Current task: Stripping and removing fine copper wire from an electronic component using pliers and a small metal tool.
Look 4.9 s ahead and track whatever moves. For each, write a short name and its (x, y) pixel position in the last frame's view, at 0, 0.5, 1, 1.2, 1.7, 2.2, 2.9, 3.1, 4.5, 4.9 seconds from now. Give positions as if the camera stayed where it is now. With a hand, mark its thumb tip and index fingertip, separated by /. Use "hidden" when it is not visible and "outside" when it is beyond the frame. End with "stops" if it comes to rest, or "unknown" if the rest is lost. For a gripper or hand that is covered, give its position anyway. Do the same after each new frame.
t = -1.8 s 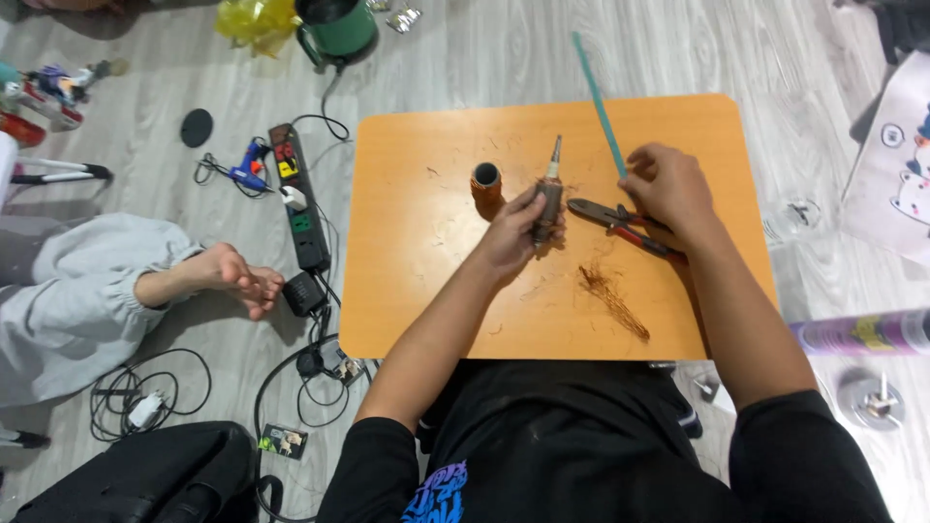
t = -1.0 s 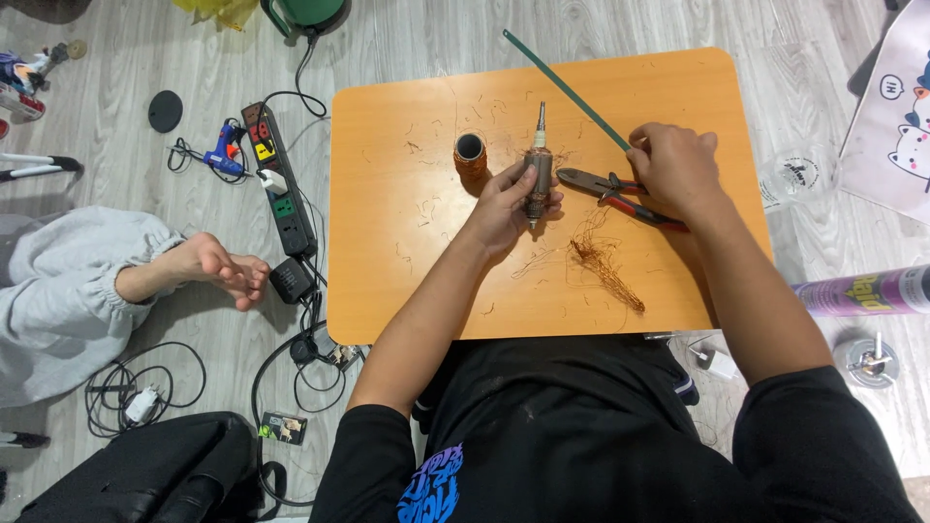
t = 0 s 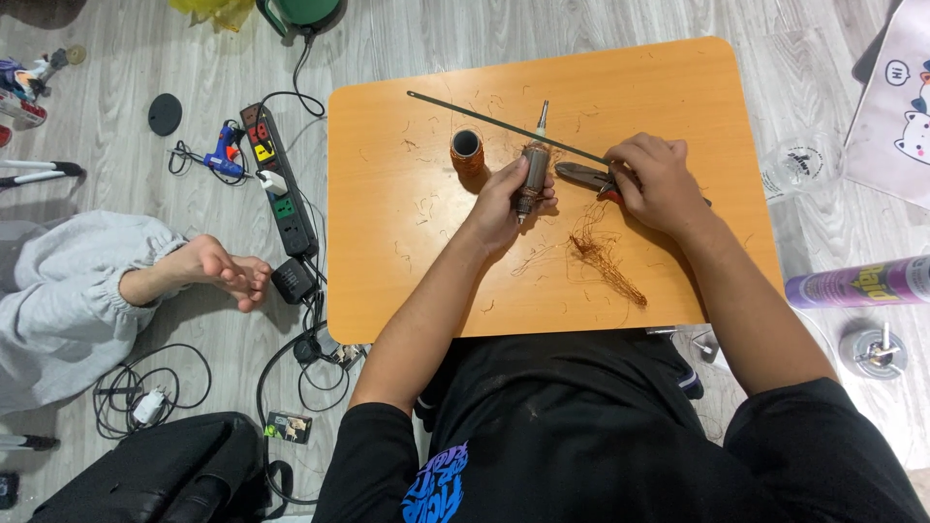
right hand: (612, 166)/(607, 160) (620, 157)/(601, 151) (621, 158)/(601, 154) stops

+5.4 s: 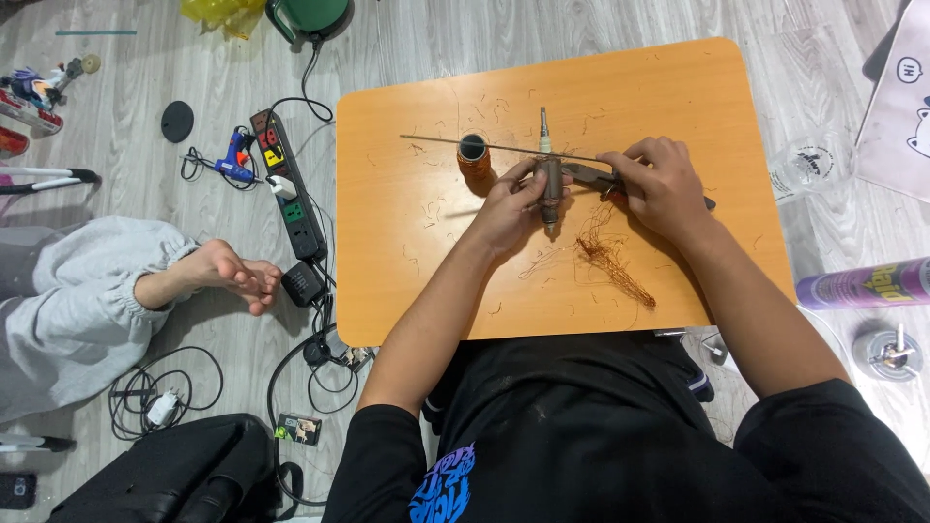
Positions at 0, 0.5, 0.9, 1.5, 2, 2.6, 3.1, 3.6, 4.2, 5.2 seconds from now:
left hand: (544, 172)/(554, 162) (547, 174)/(568, 168) (542, 169)/(564, 160) (553, 174)/(571, 168) (554, 174)/(571, 166) (556, 173)/(575, 172) (554, 170)/(571, 180) (557, 171)/(575, 179) (557, 168)/(575, 183) (559, 169)/(574, 187)
right hand: (622, 169)/(604, 159) (626, 160)/(609, 157) (643, 150)/(620, 151) (645, 155)/(615, 153) (614, 171)/(601, 152) (635, 159)/(600, 154) (599, 179)/(586, 153) (612, 173)/(591, 159) (615, 170)/(591, 156) (620, 167)/(594, 159)

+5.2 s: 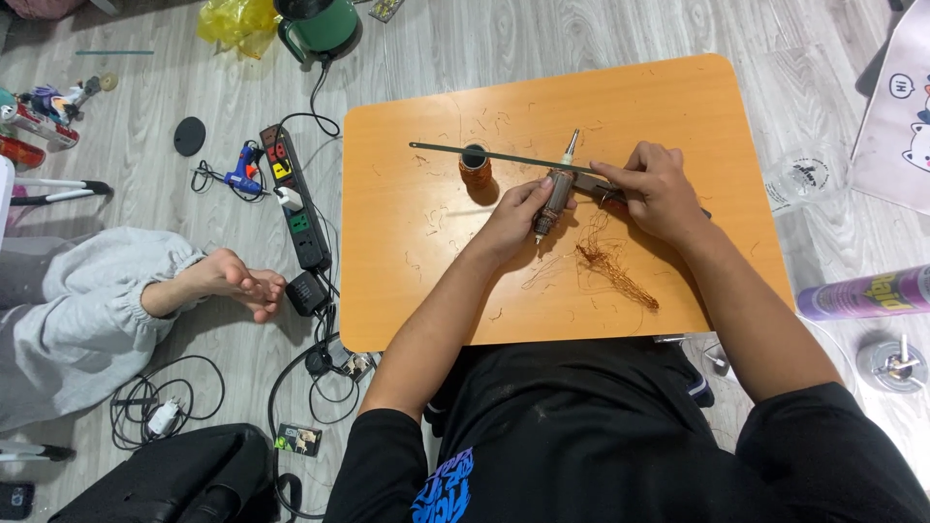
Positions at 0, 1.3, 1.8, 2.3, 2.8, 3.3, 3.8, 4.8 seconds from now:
green hacksaw blade: (558, 166) (560, 166) (560, 166) (575, 152) (562, 165) (551, 179) (547, 178) (600, 106)
left hand: (555, 177)/(570, 194) (553, 177)/(567, 195) (544, 176)/(560, 191) (568, 194)/(572, 186) (586, 201)/(568, 200) (591, 201)/(571, 203) (593, 203)/(571, 205) (582, 202)/(563, 203)
right hand: (616, 177)/(590, 169) (597, 194)/(590, 173) (601, 185)/(591, 173) (629, 160)/(614, 160) (610, 179)/(600, 171) (597, 202)/(590, 179) (585, 205)/(584, 183) (634, 155)/(630, 143)

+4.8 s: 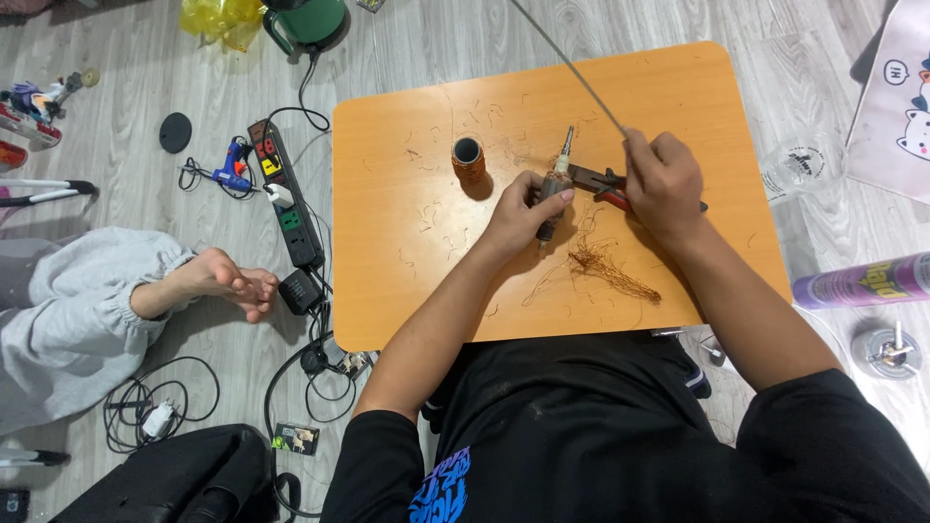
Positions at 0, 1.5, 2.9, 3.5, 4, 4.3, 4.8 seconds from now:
small motor armature with metal shaft: (554, 189) (548, 182) (550, 185) (550, 184) (545, 181) (546, 179) (535, 174)
green hacksaw blade: (596, 96) (545, 169) (574, 138) (552, 154) (554, 143) (556, 141) (608, 98)
left hand: (579, 195)/(559, 196) (542, 179)/(561, 181) (540, 177)/(564, 184) (546, 175)/(565, 186) (536, 168)/(563, 178) (533, 168)/(564, 175) (525, 169)/(549, 167)
right hand: (631, 146)/(626, 134) (593, 184)/(586, 174) (613, 172)/(602, 157) (599, 173)/(593, 165) (610, 167)/(599, 161) (618, 160)/(606, 155) (650, 137)/(640, 137)

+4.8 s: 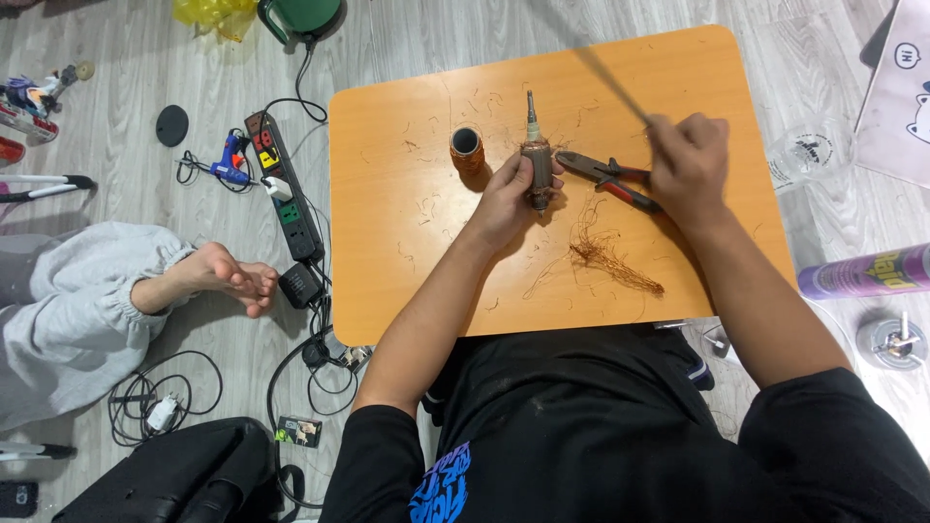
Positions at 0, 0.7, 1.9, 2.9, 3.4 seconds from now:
small motor armature with metal shaft: (538, 164) (547, 167) (552, 169) (557, 181) (563, 190)
green hacksaw blade: (613, 84) (546, 147) (599, 102) (594, 120) (595, 120)
left hand: (528, 160)/(552, 157) (542, 167)/(563, 161) (548, 175)/(558, 153) (573, 198)/(561, 164) (560, 201)/(570, 179)
right hand: (656, 125)/(646, 125) (599, 171)/(589, 158) (640, 134)/(638, 136) (633, 144)/(633, 138) (604, 164)/(604, 151)

